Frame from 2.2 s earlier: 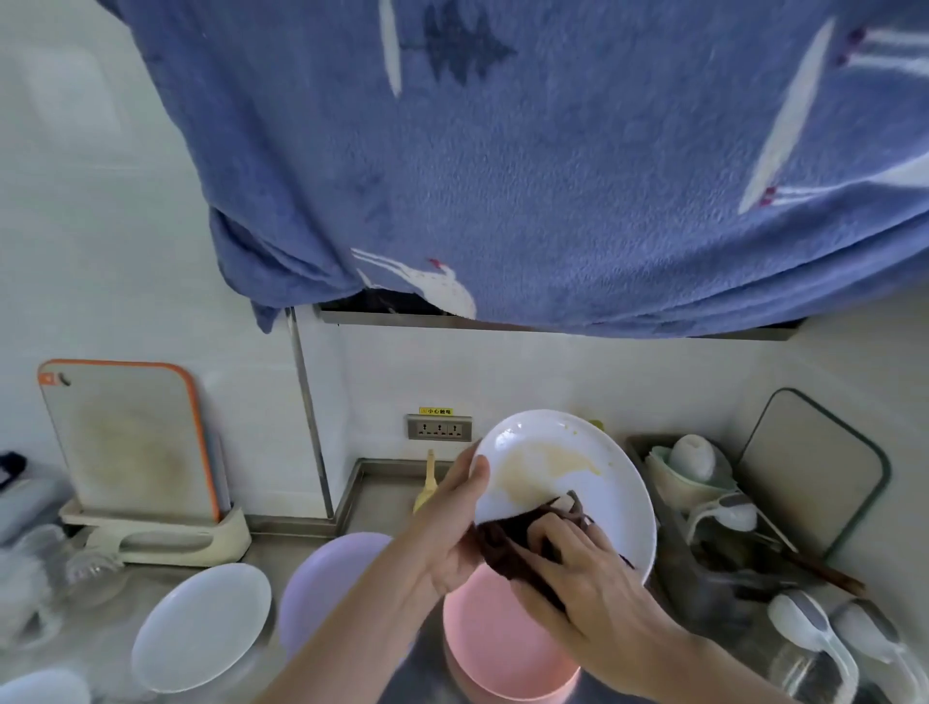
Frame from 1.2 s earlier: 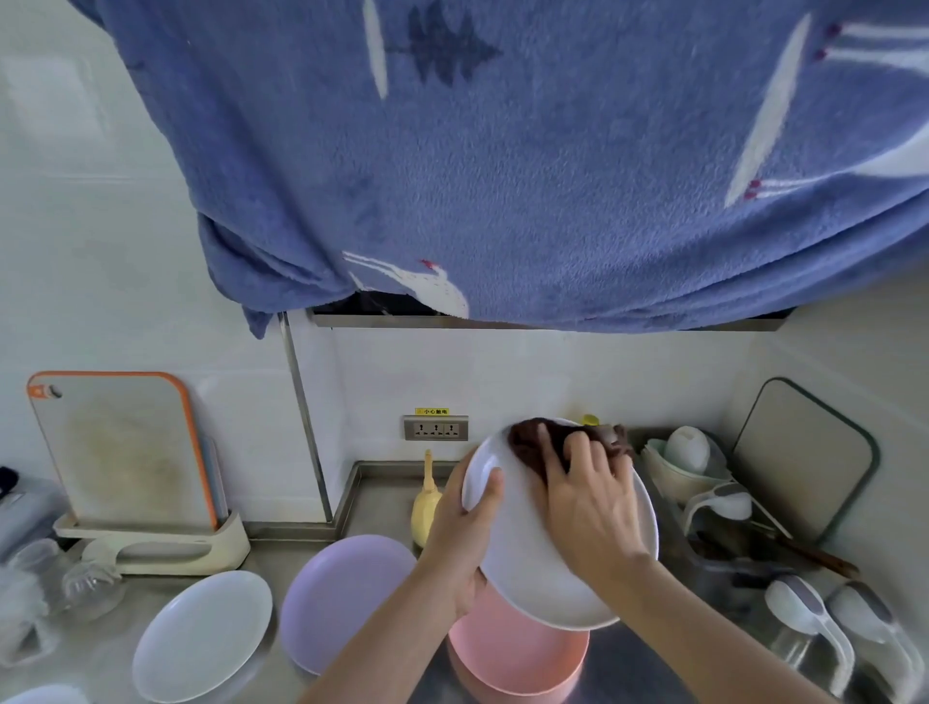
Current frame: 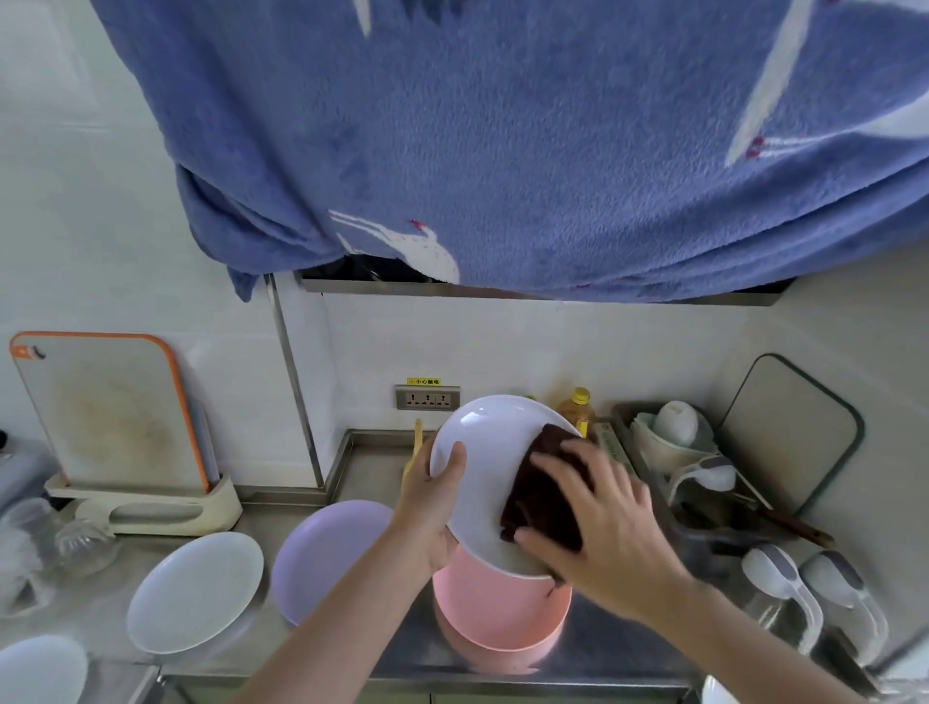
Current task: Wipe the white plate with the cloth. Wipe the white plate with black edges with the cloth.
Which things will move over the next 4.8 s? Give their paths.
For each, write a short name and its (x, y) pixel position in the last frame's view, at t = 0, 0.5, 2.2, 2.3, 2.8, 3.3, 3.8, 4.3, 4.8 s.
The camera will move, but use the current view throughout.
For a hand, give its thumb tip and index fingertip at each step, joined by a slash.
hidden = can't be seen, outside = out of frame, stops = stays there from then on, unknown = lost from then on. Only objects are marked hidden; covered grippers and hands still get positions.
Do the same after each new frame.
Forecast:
plain white plate: (509, 486) (562, 491) (631, 613) (630, 613) (621, 620) stops
white plate with black edges: (718, 692) (718, 692) (718, 692) (718, 692) (718, 692) outside (928, 673) (723, 538) (669, 536)
dark brown cloth: (547, 494) (548, 547) outside outside outside outside outside (699, 536) (603, 490)
left hand: (465, 436)/(467, 425) (515, 447)/(501, 424) (608, 586)/(585, 575) (602, 592)/(569, 567) outside outside (674, 615)/(692, 631) (565, 472)/(582, 481) (538, 452)/(570, 464)
right hand: (522, 523)/(541, 459) (541, 599)/(528, 540) outside outside outside outside (918, 699)/(915, 692) (681, 583)/(682, 527) (560, 546)/(552, 482)

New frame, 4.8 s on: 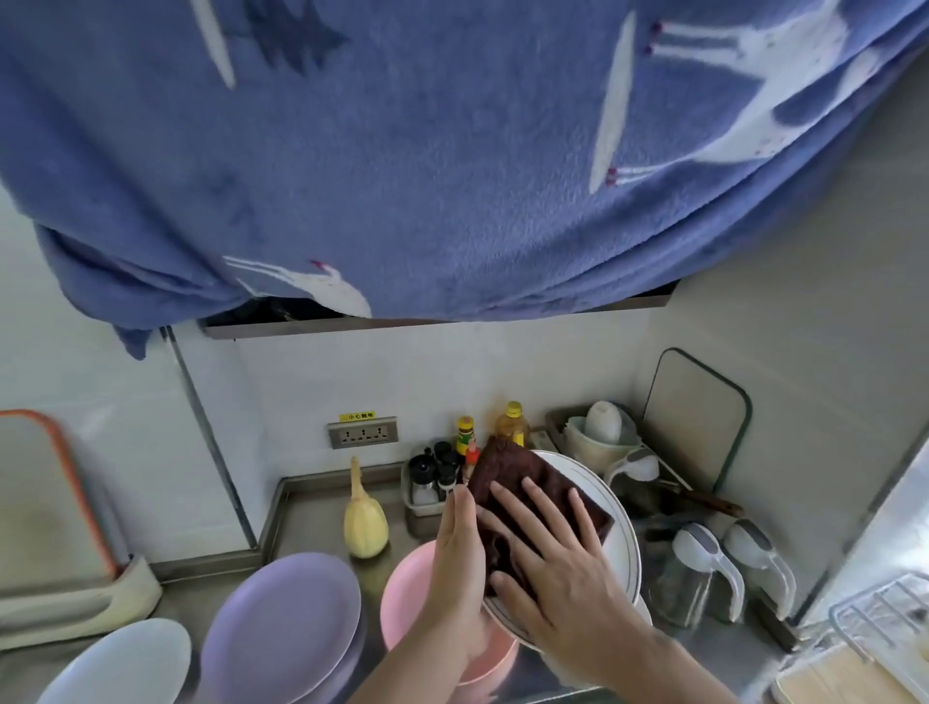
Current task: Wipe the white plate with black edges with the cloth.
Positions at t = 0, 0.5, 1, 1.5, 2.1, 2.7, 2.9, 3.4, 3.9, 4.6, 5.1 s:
white plate with black edges: (559, 549) (516, 513) (570, 516) (555, 517) (652, 627) outside (722, 694) (727, 699) (749, 669) hidden hidden
dark brown cloth: (528, 504) (556, 517) (567, 459) (580, 564) outside outside outside outside (615, 648) outside outside
left hand: (464, 476)/(498, 482) (430, 466)/(453, 460) (479, 463)/(518, 456) (472, 457)/(502, 467) (578, 569)/(571, 571) (645, 662)/(639, 661) (657, 654)/(646, 659) (686, 693)/(668, 700) (578, 598)/(607, 627) outside unknown
right hand: (493, 568)/(480, 505) (545, 593)/(526, 539) (520, 500)/(522, 441) (605, 634)/(560, 592) outside outside outside outside (613, 610)/(597, 615) outside outside

